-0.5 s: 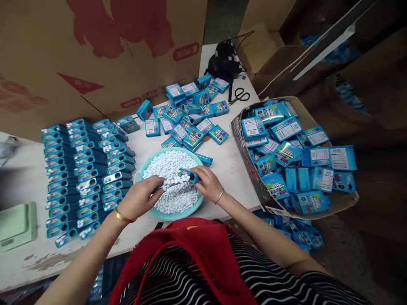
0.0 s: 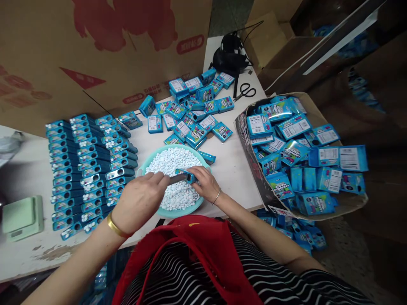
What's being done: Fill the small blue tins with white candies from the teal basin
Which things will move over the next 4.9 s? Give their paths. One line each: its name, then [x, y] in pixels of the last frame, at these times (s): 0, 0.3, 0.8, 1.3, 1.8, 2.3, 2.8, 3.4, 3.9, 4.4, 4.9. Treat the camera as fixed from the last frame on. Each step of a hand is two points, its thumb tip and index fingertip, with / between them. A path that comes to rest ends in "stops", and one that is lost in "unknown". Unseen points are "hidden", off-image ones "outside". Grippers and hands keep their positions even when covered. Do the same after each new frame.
narrow metal scoop: [176, 179] [163, 184] [173, 182] [177, 180] [162, 173] [172, 181] [178, 181] [164, 158] [130, 125] [142, 164] [167, 191]
small blue tin: [186, 176] [195, 168] [198, 167] [185, 176] [196, 169] [200, 167] [184, 178] [159, 162] [125, 127] [131, 125] [131, 125]
small blue tin: [147, 105] [147, 105] [147, 105] [147, 105] [147, 105] [147, 105] [147, 105] [147, 105] [139, 110] [160, 116] [209, 178]
left hand: [160, 186]/[164, 186] [160, 188]/[161, 187] [167, 187]/[168, 182] [168, 186]/[171, 188] [159, 176]/[162, 176] [165, 186]/[167, 180] [166, 188]/[168, 189] [156, 165]/[157, 158] [125, 131]/[125, 128] [134, 171]/[137, 167] [168, 195]/[169, 192]
right hand: [195, 181]/[186, 171] [199, 175]/[197, 165] [201, 174]/[199, 163] [195, 182]/[186, 171] [200, 176]/[200, 165] [203, 174]/[203, 164] [193, 182]/[186, 173] [159, 166]/[157, 146] [143, 109]/[135, 106] [165, 115]/[167, 110] [218, 178]/[209, 179]

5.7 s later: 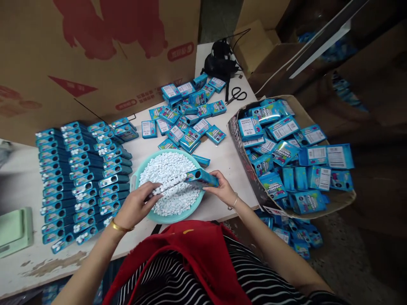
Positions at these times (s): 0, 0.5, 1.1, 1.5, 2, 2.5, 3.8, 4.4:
narrow metal scoop: [168, 185] [176, 186] [158, 188] [171, 186] [174, 188] [171, 187] [174, 187] [153, 186]
small blue tin: [202, 177] [197, 184] [203, 174] [204, 177] [195, 183] [193, 185] [192, 183] [197, 181]
left hand: [162, 196]/[163, 188] [164, 194]/[166, 187] [154, 193]/[156, 190] [172, 190]/[172, 184] [166, 197]/[168, 190] [155, 196]/[158, 195] [165, 196]/[164, 195] [149, 192]/[150, 190]
right hand: [204, 189]/[209, 178] [199, 192]/[199, 182] [205, 185]/[212, 176] [207, 187]/[214, 177] [201, 188]/[203, 179] [198, 190]/[200, 181] [197, 189]/[200, 180] [201, 187]/[206, 178]

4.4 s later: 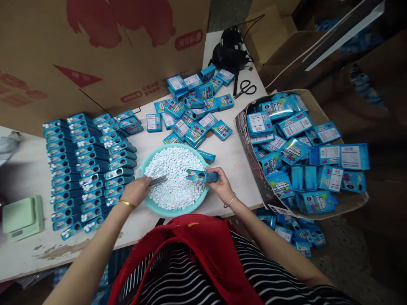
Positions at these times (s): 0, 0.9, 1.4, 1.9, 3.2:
narrow metal scoop: [157, 180] [176, 184] [177, 184] [136, 128] [172, 186]
small blue tin: [202, 176] [199, 178] [193, 184] [131, 129] [128, 130]
small blue tin: [154, 122] [154, 122] [154, 122] [154, 122] [211, 172]
left hand: [152, 186]/[154, 184] [168, 192]/[169, 187] [166, 192]/[168, 187] [131, 139]/[129, 135] [169, 190]/[171, 187]
right hand: [205, 182]/[210, 174] [204, 184]/[207, 175] [193, 189]/[196, 178] [156, 133]/[160, 125] [212, 166]/[209, 162]

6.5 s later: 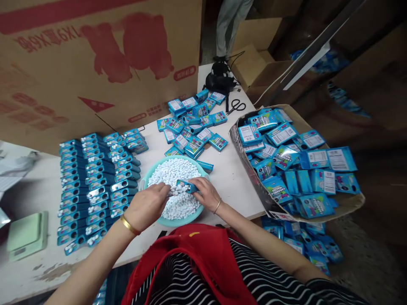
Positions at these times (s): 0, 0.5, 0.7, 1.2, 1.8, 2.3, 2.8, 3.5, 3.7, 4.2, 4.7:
narrow metal scoop: [174, 190] [158, 189] [170, 192] [172, 192] [177, 190] [173, 190] [173, 192] [172, 188] [178, 178] [141, 143] [154, 180]
small blue tin: [186, 186] [191, 182] [198, 177] [198, 178] [186, 185] [195, 177] [196, 179] [184, 189] [177, 184] [141, 148] [140, 150]
left hand: [167, 197]/[169, 194] [152, 197]/[154, 196] [168, 197]/[170, 194] [167, 197]/[169, 192] [168, 196]/[171, 197] [172, 195]/[174, 192] [167, 198]/[168, 193] [162, 198]/[165, 196] [172, 192]/[172, 175] [139, 150]/[137, 146] [146, 186]/[148, 184]
right hand: [194, 191]/[188, 182] [198, 187]/[194, 178] [201, 184]/[201, 174] [202, 184]/[200, 175] [192, 191]/[187, 181] [199, 185]/[198, 174] [201, 185]/[199, 175] [190, 193]/[185, 183] [181, 191]/[177, 179] [186, 147]/[199, 140] [197, 147]/[203, 140]

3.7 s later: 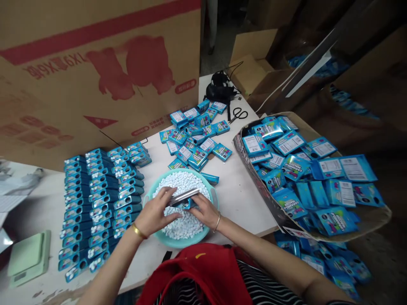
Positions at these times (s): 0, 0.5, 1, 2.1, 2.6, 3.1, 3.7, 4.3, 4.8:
narrow metal scoop: [184, 196] [145, 157] [159, 196] [180, 210] [185, 207] [177, 208] [179, 209] [182, 204] [182, 206]
small blue tin: [184, 202] [146, 163] stops
small blue tin: [198, 158] [198, 158] [205, 155] [203, 197] [192, 203] [207, 190] [200, 196] [195, 200] [208, 188]
left hand: [179, 212]/[178, 193] [143, 164]/[142, 160] [152, 204]/[154, 200] [175, 218]/[175, 210] [176, 215]/[178, 216] [177, 213]/[179, 210] [175, 216]/[176, 210] [169, 215]/[171, 211] [184, 210]/[185, 204]
right hand: [188, 209]/[184, 196] [191, 159]/[204, 151] [203, 160]/[209, 152] [207, 204]/[205, 193] [200, 207]/[193, 198] [208, 197]/[210, 187] [205, 203]/[202, 192] [203, 205]/[197, 196] [210, 196]/[212, 186]

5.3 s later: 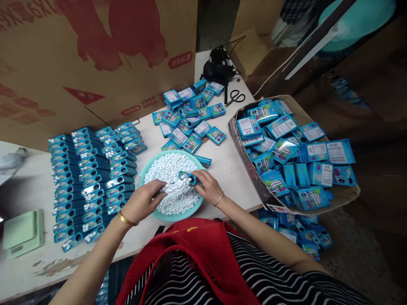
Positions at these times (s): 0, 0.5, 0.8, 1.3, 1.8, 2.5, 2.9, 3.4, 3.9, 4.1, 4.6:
narrow metal scoop: [172, 186] [175, 182] [163, 186] [173, 187] [171, 187] [166, 158] [135, 146] [148, 177] [171, 194] [175, 190] [175, 188]
small blue tin: [188, 178] [184, 182] [193, 175] [197, 171] [181, 183] [167, 160] [136, 152] stops
small blue tin: [179, 137] [179, 137] [179, 137] [179, 137] [179, 137] [179, 137] [176, 137] [184, 136] [211, 166] [210, 172] [205, 174]
left hand: [166, 193]/[168, 188] [162, 191]/[163, 190] [159, 191]/[162, 189] [169, 192]/[169, 188] [164, 194]/[166, 190] [159, 170]/[158, 162] [134, 154]/[131, 151] [142, 184]/[144, 181] [172, 196]/[174, 192] [174, 192]/[176, 187] [176, 190]/[175, 186]
right hand: [196, 183]/[190, 174] [192, 186]/[185, 178] [197, 181]/[196, 171] [199, 177]/[200, 167] [191, 187]/[183, 178] [176, 164]/[178, 150] [168, 141]/[177, 126] [181, 138]/[188, 124] [224, 156]/[213, 159] [222, 166]/[214, 163] [211, 175]/[206, 171]

